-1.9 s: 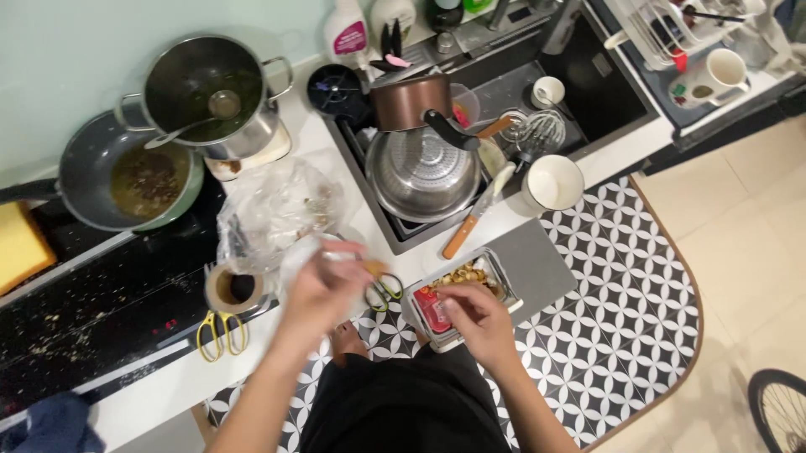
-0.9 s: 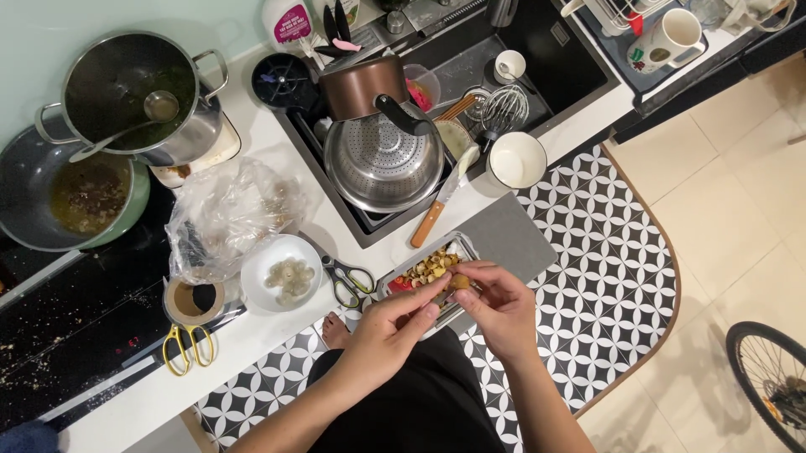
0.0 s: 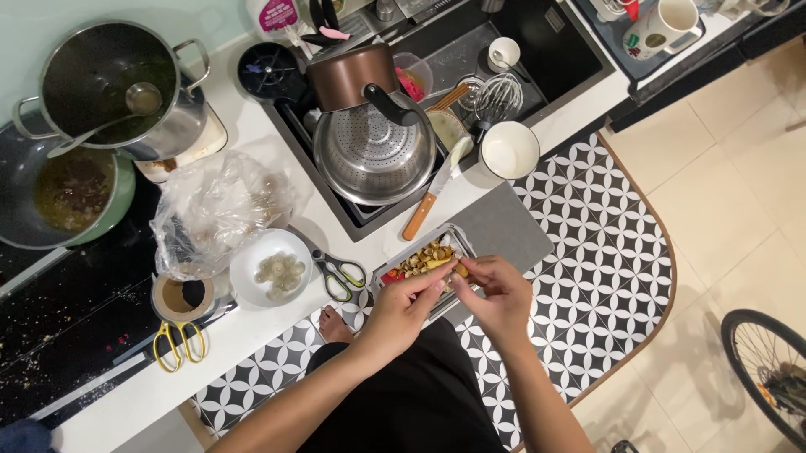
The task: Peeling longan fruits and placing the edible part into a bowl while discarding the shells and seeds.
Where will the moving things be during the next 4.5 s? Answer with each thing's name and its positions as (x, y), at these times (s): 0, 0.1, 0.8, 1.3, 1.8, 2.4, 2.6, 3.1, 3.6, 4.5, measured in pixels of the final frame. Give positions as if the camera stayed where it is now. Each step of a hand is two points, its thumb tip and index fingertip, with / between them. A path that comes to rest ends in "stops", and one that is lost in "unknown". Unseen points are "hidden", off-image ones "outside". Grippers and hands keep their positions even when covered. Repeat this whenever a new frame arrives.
small wooden-handled knife: (441, 281) (441, 278) (447, 271) (454, 284) (444, 292) (230, 418) outside outside hidden hidden
longan fruit: (461, 271) (462, 269) (470, 271) (465, 280) (461, 284) (326, 264) (282, 259) (272, 257) hidden hidden
left hand: (444, 286)/(456, 262) (448, 279)/(460, 259) (448, 284)/(453, 258) (448, 293)/(462, 268) (435, 301)/(454, 271) (299, 340)/(300, 299) (268, 359)/(266, 324) (260, 370)/(260, 342) (398, 293)/(398, 290) (255, 220)/(249, 213)
right hand: (453, 284)/(459, 265) (455, 277)/(463, 267) (482, 268)/(464, 264) (475, 272)/(458, 274) (459, 277)/(455, 284) (329, 266)/(328, 249) (281, 261)/(278, 252) (271, 254)/(274, 250) (383, 230)/(387, 228) (426, 279)/(444, 290)

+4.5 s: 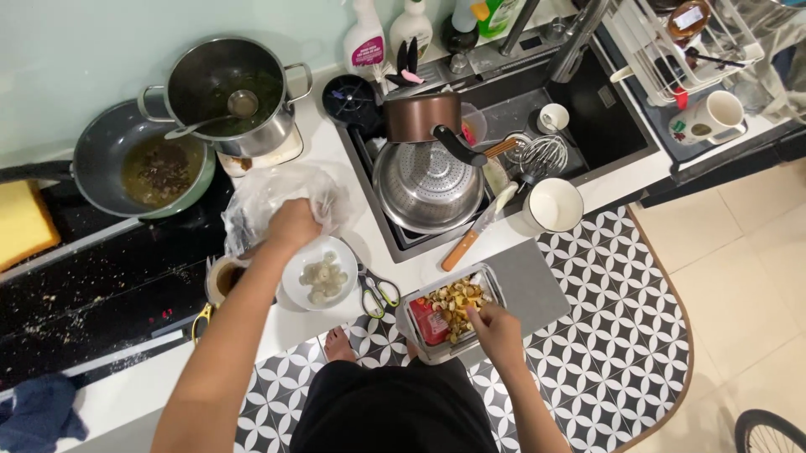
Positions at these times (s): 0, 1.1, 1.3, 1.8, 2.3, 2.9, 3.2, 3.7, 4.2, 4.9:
small wooden-handled knife: hidden hidden (480, 309) (504, 318) (500, 316) (493, 304) (496, 306) (502, 311) (500, 312) (384, 337)
longan fruit: hidden (492, 301) (501, 303) (519, 311) (521, 308) (508, 303) (504, 305) (504, 314) (504, 314) (515, 303)
left hand: (321, 226)/(316, 219) (451, 297)/(466, 283) (481, 319)/(491, 293) (502, 330)/(516, 301) (499, 324)/(512, 303) (497, 306)/(507, 290) (467, 301)/(472, 292) (499, 319)/(514, 298) (492, 318)/(508, 301) (453, 328)/(482, 300)
right hand: (469, 309)/(484, 324) (491, 310)/(492, 289) (500, 316)/(501, 286) (514, 323)/(522, 306) (512, 317)/(522, 302) (503, 309)/(511, 301) (504, 311)/(506, 297) (518, 309)/(497, 305) (511, 307)/(499, 311) (531, 296)/(509, 304)

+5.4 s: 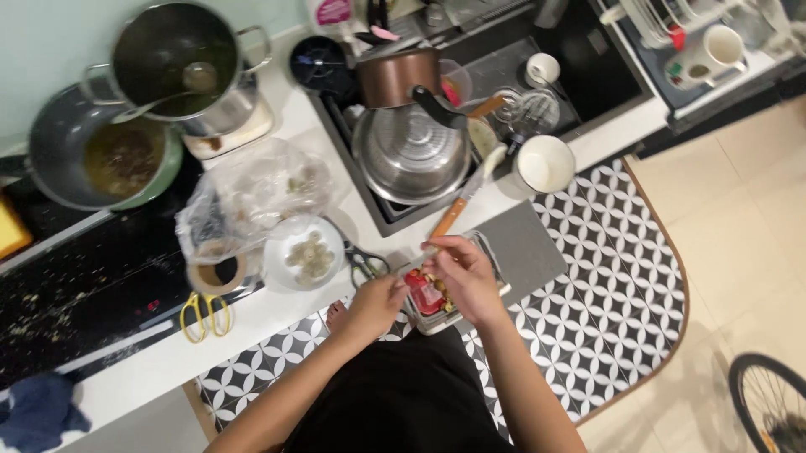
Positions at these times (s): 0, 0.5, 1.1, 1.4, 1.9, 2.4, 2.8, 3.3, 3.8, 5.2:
small wooden-handled knife: (314, 257) (264, 200) (212, 213) (312, 239) (487, 284) (492, 286) (490, 278) (401, 334) (478, 279) (488, 278)
longan fruit: (431, 252) (315, 250) hidden hidden hidden hidden hidden hidden hidden hidden
longan fruit: hidden hidden (246, 209) (437, 276) (505, 276) (508, 276) (509, 269) (498, 275) (494, 274) (494, 280)
left hand: (407, 287)/(403, 287) (263, 211)/(259, 215) (249, 211)/(238, 208) (433, 294)/(432, 275) (487, 294)/(494, 261) (491, 297)/(504, 270) (494, 286)/(503, 263) (460, 264)/(471, 253) (477, 289)/(486, 265) (486, 286)/(497, 262)
right hand: (442, 253)/(434, 240) (316, 247)/(315, 245) (429, 279)/(440, 252) (446, 287)/(435, 262) (510, 287)/(509, 263) (505, 289)/(509, 265) (500, 281)/(511, 265) (498, 283)/(502, 265) (490, 285)/(502, 267) (508, 273)/(486, 271)

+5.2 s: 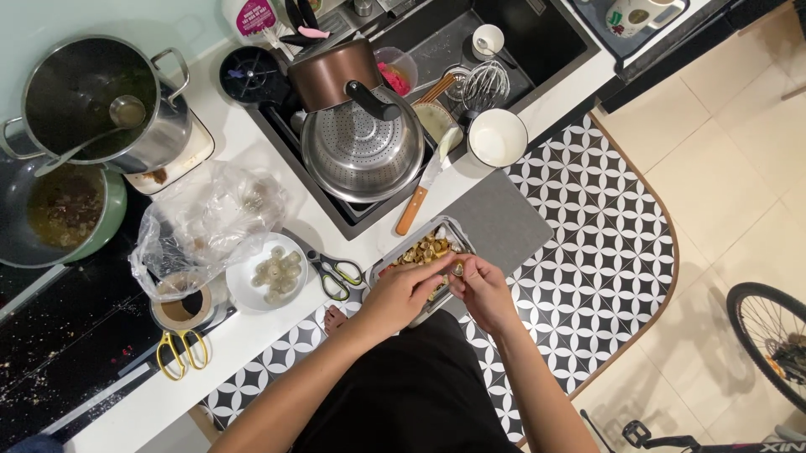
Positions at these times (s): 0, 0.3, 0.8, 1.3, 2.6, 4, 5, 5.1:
small wooden-handled knife: (443, 271) (443, 275) (350, 317) hidden hidden (417, 290) (374, 352) (376, 347)
longan fruit: (457, 269) (457, 270) (457, 268) (459, 253) hidden hidden hidden hidden
left hand: (442, 279)/(451, 253) (441, 282)/(453, 260) (432, 285)/(448, 256) (420, 292)/(410, 268) (244, 228)/(226, 221) (416, 303)/(426, 265) (432, 267)/(443, 250) (429, 266)/(440, 249)
right hand: (469, 260)/(449, 261) (469, 260)/(448, 261) (461, 256)/(445, 265) (473, 240)/(455, 247) (355, 260)/(360, 254) (447, 282)/(445, 260) (442, 266)/(447, 251) (443, 268)/(447, 253)

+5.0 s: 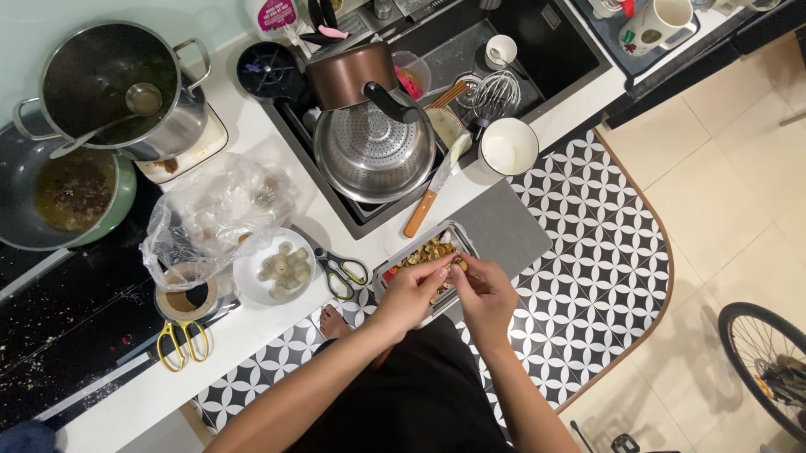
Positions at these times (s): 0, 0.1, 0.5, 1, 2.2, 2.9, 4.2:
small wooden-handled knife: (383, 355) (384, 350) (409, 323) (448, 282) hidden (209, 274) (200, 225)
longan fruit: (460, 264) (457, 265) (461, 272) (460, 279) (468, 256) (271, 263) hidden
left hand: (444, 272)/(455, 256) (440, 271)/(451, 255) (431, 276)/(435, 257) (444, 295)/(457, 267) (435, 293)/(421, 284) (218, 280)/(217, 284) (198, 246)/(192, 234)
right hand: (454, 272)/(459, 257) (455, 273)/(459, 259) (471, 273)/(462, 261) (474, 268)/(455, 271) (482, 248)/(470, 246) (272, 263)/(271, 260) (411, 272)/(415, 264)

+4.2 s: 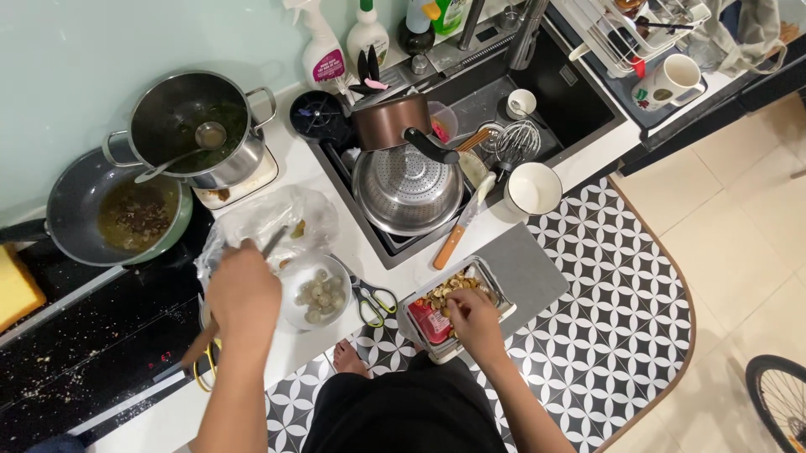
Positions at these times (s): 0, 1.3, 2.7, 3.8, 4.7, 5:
small wooden-handled knife: (267, 249) (492, 312) (501, 308) (416, 329) (472, 303) (476, 299)
left hand: (265, 267)/(259, 257) (493, 322)/(501, 295) (498, 317)/(509, 293) (475, 331)/(508, 308) (482, 306)/(484, 289) (482, 302)/(485, 286)
right hand: (450, 301)/(453, 293) (503, 313)/(507, 292) (519, 304)/(504, 298) (502, 295)/(491, 306) (503, 300)/(496, 287) (505, 303)/(495, 292)

